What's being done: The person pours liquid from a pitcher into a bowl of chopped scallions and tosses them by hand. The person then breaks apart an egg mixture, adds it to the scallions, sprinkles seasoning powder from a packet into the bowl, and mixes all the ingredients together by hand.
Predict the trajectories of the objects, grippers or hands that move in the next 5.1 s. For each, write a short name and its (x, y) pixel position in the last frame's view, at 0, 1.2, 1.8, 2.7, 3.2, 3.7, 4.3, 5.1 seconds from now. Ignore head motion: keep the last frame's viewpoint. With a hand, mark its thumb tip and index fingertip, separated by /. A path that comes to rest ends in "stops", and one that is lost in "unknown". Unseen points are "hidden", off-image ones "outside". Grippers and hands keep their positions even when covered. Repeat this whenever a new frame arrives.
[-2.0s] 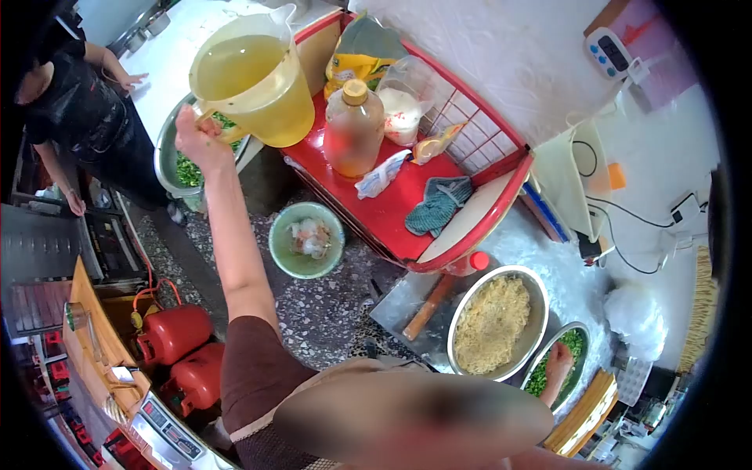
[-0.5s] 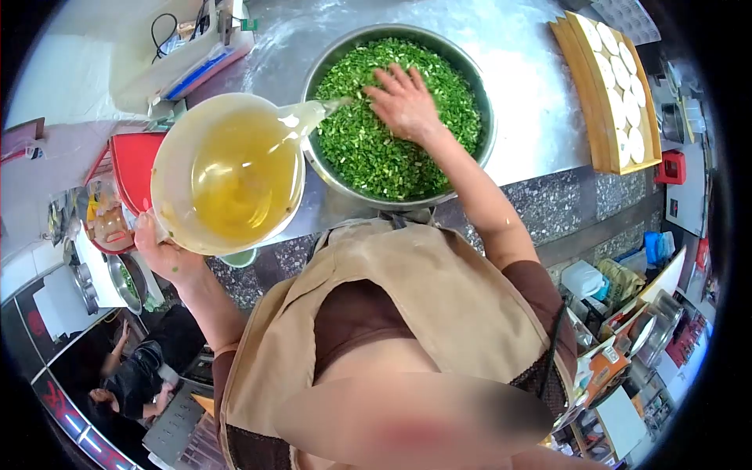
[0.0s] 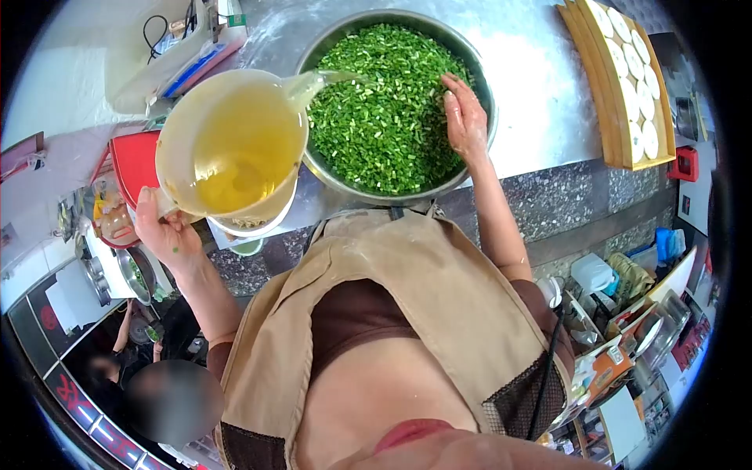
translucent plastic pitcher of oil: (234, 145) (235, 171) (237, 152) (267, 154) (176, 241) (118, 292) (114, 230) (115, 237)
left hand: (142, 194)/(158, 199) (147, 209)/(163, 214) (150, 192)/(165, 207) (173, 231)/(195, 234) (145, 303)/(156, 309) (118, 328)/(120, 324) (111, 267)/(113, 261) (141, 235)/(142, 231)
right hand: (448, 97)/(446, 79) (461, 81)/(454, 72) (447, 101)/(445, 89) (346, 70)/(324, 68) (198, 34)/(169, 30) (344, 51)/(324, 36) (360, 127)/(370, 87) (414, 88)/(437, 75)

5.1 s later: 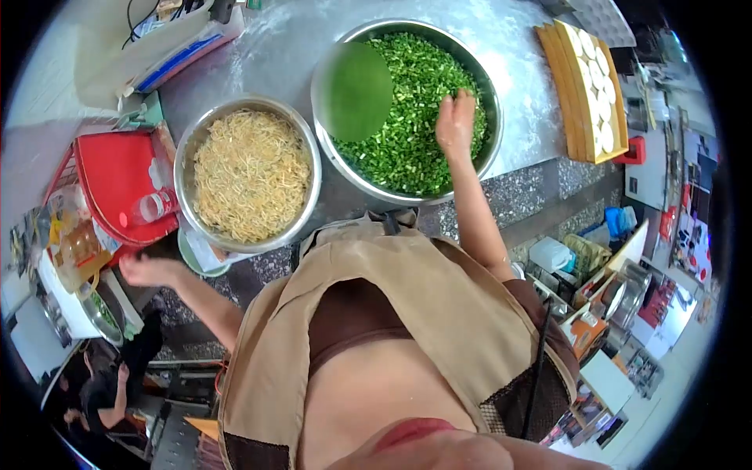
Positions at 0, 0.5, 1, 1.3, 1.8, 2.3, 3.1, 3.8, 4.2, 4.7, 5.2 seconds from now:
left hand: (124, 263)/(122, 258) (273, 163)/(265, 151) (359, 128)/(344, 103) (359, 126)/(340, 103) (360, 126)/(340, 104) (360, 128)/(342, 105) (369, 72)/(370, 88) (374, 104)/(370, 117) (373, 93)/(377, 94) (369, 110)/(388, 120) (417, 121)/(401, 117)
right hand: (448, 98)/(462, 89) (391, 146)/(394, 117) (367, 115)/(374, 84) (434, 129)/(439, 101) (382, 163)/(375, 136) (374, 89)/(385, 61) (456, 70)/(453, 83) (480, 120)/(460, 126) (464, 97)/(444, 93) (458, 130)/(440, 127) (450, 100)/(436, 99)

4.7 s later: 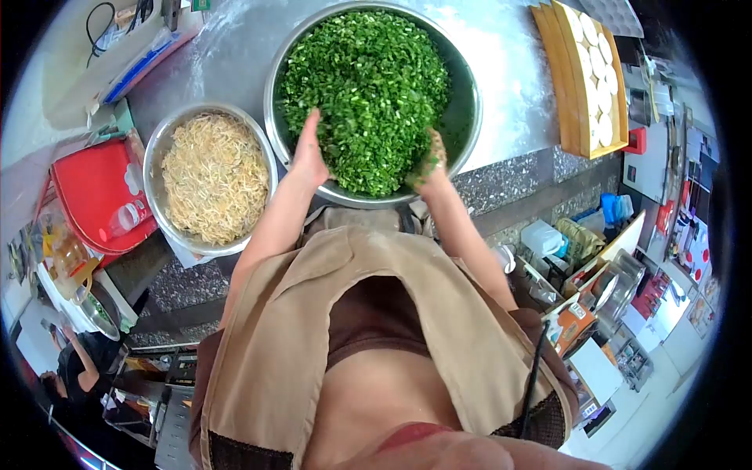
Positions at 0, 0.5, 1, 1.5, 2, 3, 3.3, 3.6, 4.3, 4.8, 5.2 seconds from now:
chopped green scallions: (367, 101) (372, 103) (373, 94) (389, 104) (369, 98) (375, 96) (371, 99) (366, 89) (364, 100) (371, 94) (372, 94)
left hand: (320, 111)/(346, 117) (371, 122)/(358, 115) (332, 117)/(336, 117) (338, 133)/(330, 107) (316, 68)/(335, 78) (333, 75)/(326, 68) (331, 45)/(318, 35) (324, 72)/(341, 51) (375, 152)/(383, 100) (362, 135)/(379, 96) (351, 22)/(338, 23)
right hand: (426, 124)/(407, 120) (412, 95)/(400, 91) (420, 107)/(386, 98) (407, 104)/(412, 114) (417, 73)/(406, 77) (417, 56)/(400, 62) (378, 36)/(397, 35) (389, 74)/(391, 47) (399, 137)/(386, 75) (407, 127)/(390, 82) (411, 28)/(407, 32)

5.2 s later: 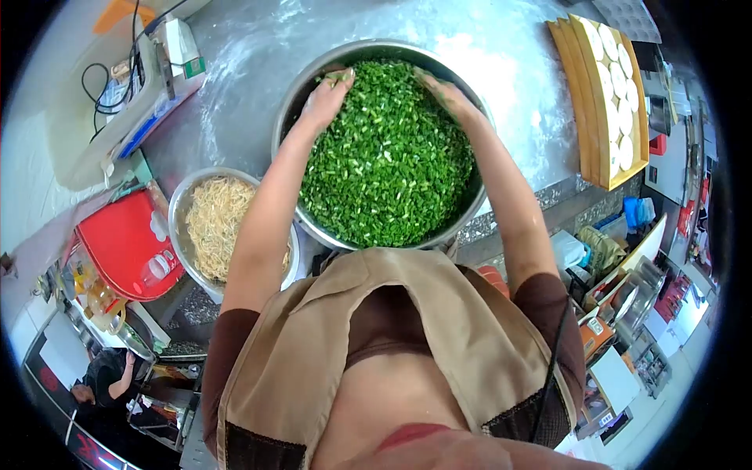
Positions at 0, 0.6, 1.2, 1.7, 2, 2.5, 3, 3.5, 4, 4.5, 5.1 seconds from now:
chopped green scallions: (383, 154) (383, 169) (388, 159) (385, 155) (381, 161) (378, 149) (380, 149) (377, 151) (381, 146) (377, 154) (372, 149)
left hand: (355, 78)/(343, 73) (379, 217)/(398, 179) (339, 129)/(307, 110) (388, 128)/(373, 106) (390, 168)/(379, 133) (342, 108)/(343, 102) (323, 139)/(301, 136) (400, 135)/(384, 119) (339, 127)/(318, 133) (365, 159)/(327, 129) (382, 145)/(373, 115)
right hand: (420, 79)/(417, 75) (424, 203)/(401, 155) (446, 127)/(462, 111) (410, 111)/(394, 100) (437, 150)/(440, 126) (408, 96)/(409, 97) (444, 120)/(444, 116) (425, 118)/(423, 116) (425, 124)/(420, 133) (449, 152)/(445, 134) (414, 117)/(394, 120)

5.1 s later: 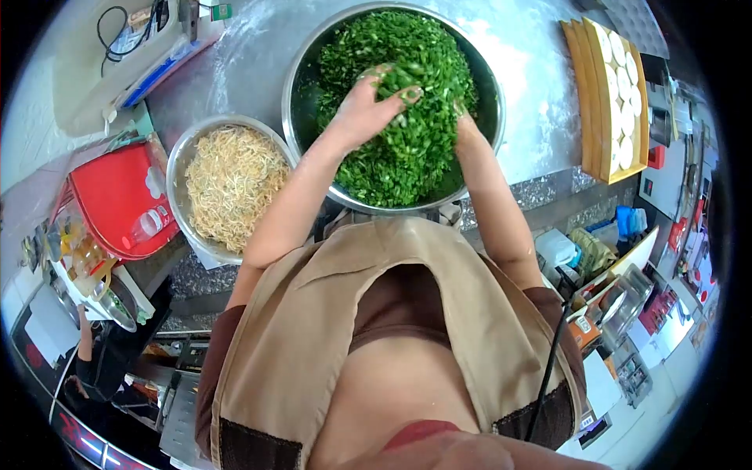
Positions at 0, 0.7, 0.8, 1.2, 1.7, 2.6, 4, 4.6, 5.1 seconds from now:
left hand: (411, 97)/(401, 71) (381, 112)/(387, 99) (390, 117)/(392, 105) (349, 114)/(364, 115) (343, 100)/(316, 86) (374, 87)/(361, 72) (389, 144)/(409, 105) (344, 74)/(325, 79) (332, 99)/(327, 102)
right hand: (437, 82)/(416, 84) (435, 99)/(415, 92) (433, 105)/(420, 99) (433, 121)/(405, 116) (452, 109)/(462, 104) (424, 98)/(422, 68) (437, 125)/(411, 81) (416, 42)/(402, 42) (466, 76)/(461, 78)

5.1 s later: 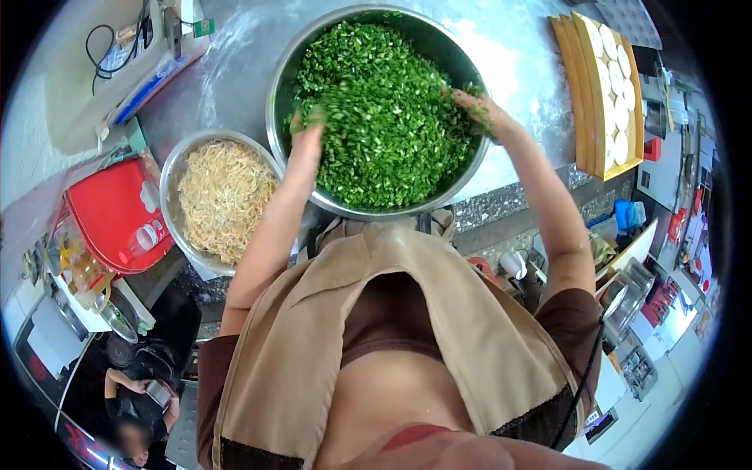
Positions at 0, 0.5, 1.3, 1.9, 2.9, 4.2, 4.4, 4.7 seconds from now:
left hand: (315, 111)/(312, 112) (371, 106)/(355, 101) (341, 126)/(335, 118) (347, 129)/(353, 123) (356, 135)/(351, 133) (367, 94)/(355, 80) (345, 103)/(329, 77) (349, 60)/(339, 61)
right hand: (449, 81)/(446, 82) (416, 85)/(410, 72) (441, 113)/(432, 107) (422, 114)/(421, 104) (414, 131)/(384, 129) (400, 60)/(393, 64) (397, 69)/(381, 52) (377, 70)/(358, 61)

